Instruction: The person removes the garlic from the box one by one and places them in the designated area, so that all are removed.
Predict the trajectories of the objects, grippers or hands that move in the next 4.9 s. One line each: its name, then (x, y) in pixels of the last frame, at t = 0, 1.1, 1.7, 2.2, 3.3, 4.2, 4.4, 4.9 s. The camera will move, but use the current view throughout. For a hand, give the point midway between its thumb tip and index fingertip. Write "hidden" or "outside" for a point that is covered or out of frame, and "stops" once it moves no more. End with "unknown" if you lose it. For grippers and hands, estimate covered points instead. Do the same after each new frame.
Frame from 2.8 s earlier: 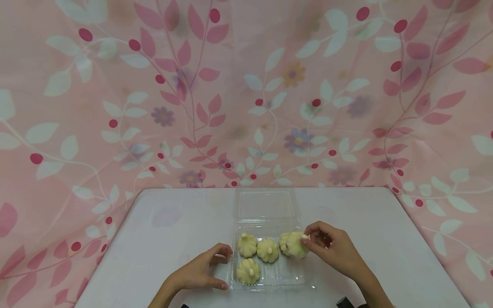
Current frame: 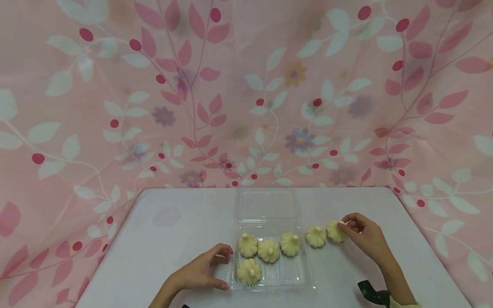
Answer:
right hand: (341, 225) (336, 229) (337, 228) (332, 229) (304, 239) (286, 252) (281, 255) (270, 262)

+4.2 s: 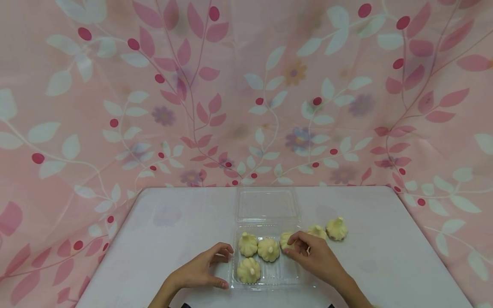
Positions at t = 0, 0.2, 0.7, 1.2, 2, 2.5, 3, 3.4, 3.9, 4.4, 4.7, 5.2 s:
pale garlic bulb: (249, 270) (249, 270) (249, 270) (249, 270) (249, 270) (249, 270) (247, 270) (247, 270) (249, 271) (254, 269) (261, 267) (275, 255)
right hand: (286, 251) (281, 254) (270, 262) (260, 268) (252, 277) (251, 274) (250, 271) (249, 271) (250, 269) (257, 266) (264, 261) (280, 251)

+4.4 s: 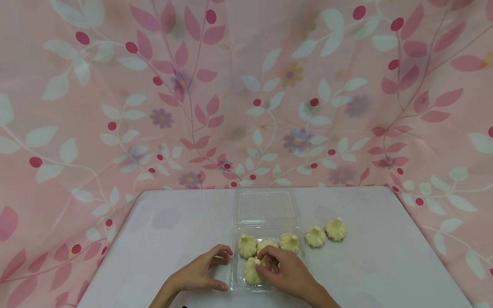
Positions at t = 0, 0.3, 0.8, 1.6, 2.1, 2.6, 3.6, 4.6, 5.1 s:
pale garlic bulb: (253, 270) (260, 268) (274, 256) (299, 241) (318, 231) (334, 223) (353, 215) (356, 221) (356, 226)
right hand: (256, 267) (263, 262) (279, 251) (306, 234) (326, 225) (343, 217) (364, 209) (364, 215) (364, 219)

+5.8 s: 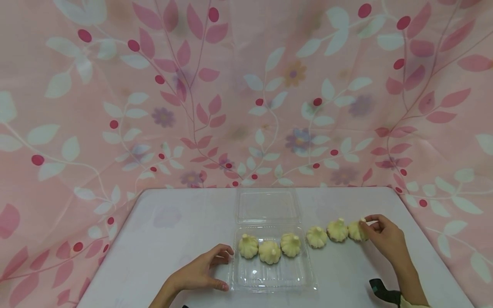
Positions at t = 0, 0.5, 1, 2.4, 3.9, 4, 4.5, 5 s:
right hand: (363, 224) (362, 223) (361, 221) (337, 224) (303, 238) (301, 239) (297, 241) (295, 243)

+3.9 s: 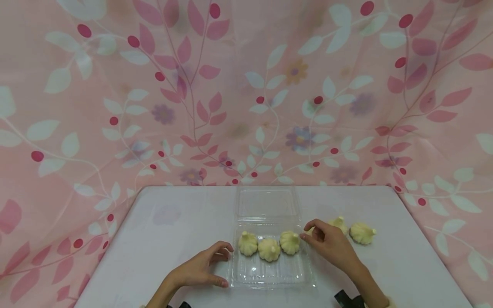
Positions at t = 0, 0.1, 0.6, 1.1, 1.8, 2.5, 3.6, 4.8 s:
pale garlic bulb: (290, 242) (290, 242) (290, 242) (290, 243) (289, 243) (289, 243) (299, 233) (318, 236)
right hand: (302, 236) (301, 237) (296, 239) (295, 241) (293, 241) (292, 240) (308, 230) (328, 232)

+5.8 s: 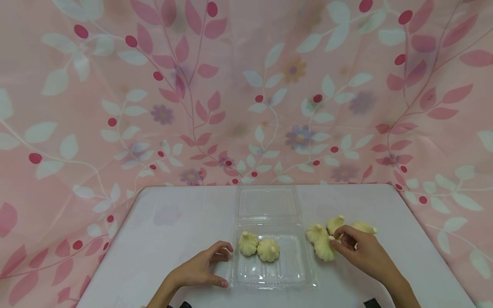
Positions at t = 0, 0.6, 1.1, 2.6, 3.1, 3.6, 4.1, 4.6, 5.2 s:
pale garlic bulb: (324, 248) (325, 256) (324, 256) (324, 256) (323, 258) (323, 258) (323, 258) (323, 258) hidden
right hand: (332, 244) (329, 251) (328, 251) (328, 254) (327, 253) (322, 248) (310, 247) (298, 248) (285, 252)

